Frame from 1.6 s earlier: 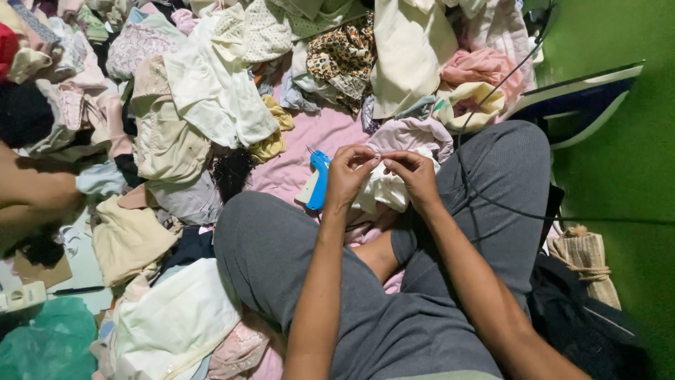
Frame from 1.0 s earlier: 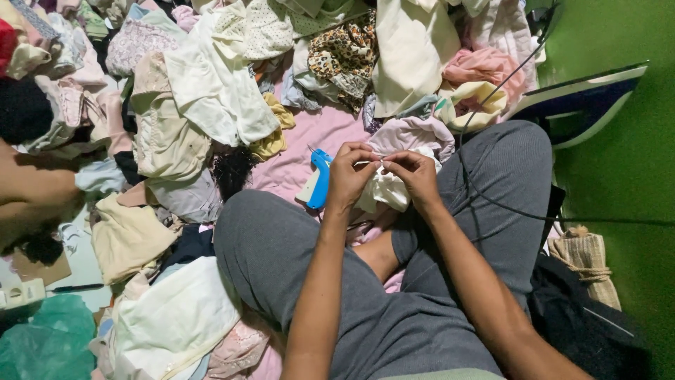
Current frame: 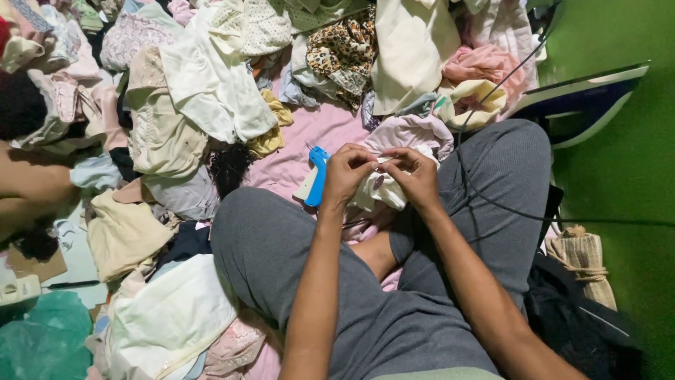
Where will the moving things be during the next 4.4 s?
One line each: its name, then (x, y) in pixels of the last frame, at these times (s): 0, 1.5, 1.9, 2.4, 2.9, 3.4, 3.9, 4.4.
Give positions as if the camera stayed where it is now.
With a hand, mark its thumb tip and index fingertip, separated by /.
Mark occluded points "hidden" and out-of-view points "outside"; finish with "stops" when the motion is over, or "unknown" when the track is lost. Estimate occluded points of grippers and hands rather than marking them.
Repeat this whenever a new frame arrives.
small cream-white garment: (380, 187) (368, 191) (380, 193) (437, 76) hidden hidden hidden hidden
white garment: (213, 84) (213, 84) (213, 84) (213, 84) (213, 84) (213, 84) (213, 85) (228, 52)
left hand: (379, 166)/(376, 157) (359, 167)/(357, 162) (321, 157)/(317, 147) (324, 158)/(320, 152) (318, 163)/(318, 158) (333, 179)/(311, 169) (296, 128)/(285, 112) (240, 53)/(236, 38)
right hand: (381, 165)/(384, 148) (390, 169)/(393, 154) (378, 205)/(372, 191) (440, 14)/(429, 21) unknown

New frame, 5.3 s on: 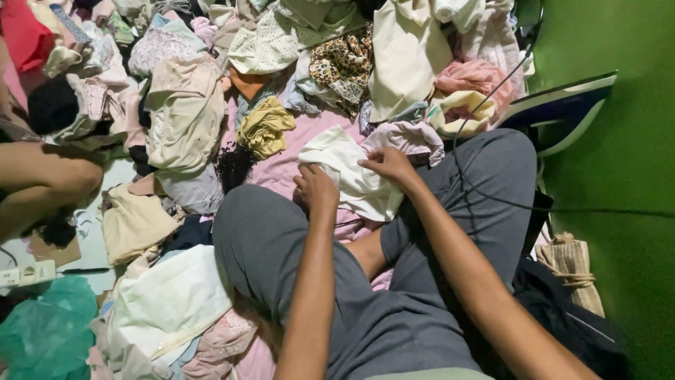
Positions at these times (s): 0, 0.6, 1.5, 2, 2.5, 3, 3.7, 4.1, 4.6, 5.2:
blue tagging gun: (312, 170) (310, 167) (343, 171) (347, 167) (360, 172) (350, 171) (346, 168) stops
left hand: (327, 186)/(315, 171) (325, 195)/(309, 177) (357, 190)/(359, 185) (360, 183)/(359, 182) (371, 178)/(361, 179) (370, 163)/(365, 187) (366, 158)/(369, 188) (353, 153)/(368, 185) stops
right hand: (362, 165)/(366, 159) (381, 148)/(381, 148) (380, 146)/(376, 141) (372, 148)/(369, 141) (377, 149)/(371, 142) (376, 151)/(371, 149) (379, 148)/(375, 143) (381, 146)/(378, 142) (371, 159)/(373, 148) (370, 160)/(372, 149)

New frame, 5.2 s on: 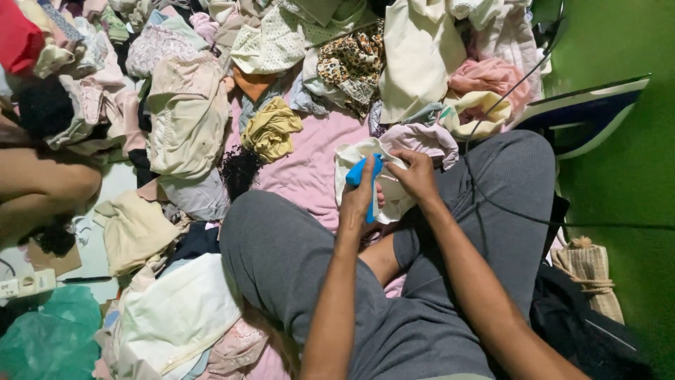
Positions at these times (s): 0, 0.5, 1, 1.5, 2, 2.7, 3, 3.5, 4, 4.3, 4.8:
left hand: (372, 157)/(381, 190) (368, 156)/(381, 193) (384, 160)/(386, 192) (390, 164)/(378, 192) (385, 160)/(388, 189) (388, 162)/(383, 187) (381, 161)/(376, 189) (383, 163)/(375, 188) (382, 163)/(379, 195) (383, 165)/(375, 193) (388, 164)/(377, 190)
right hand: (385, 163)/(386, 152) (387, 155)/(383, 151) stops

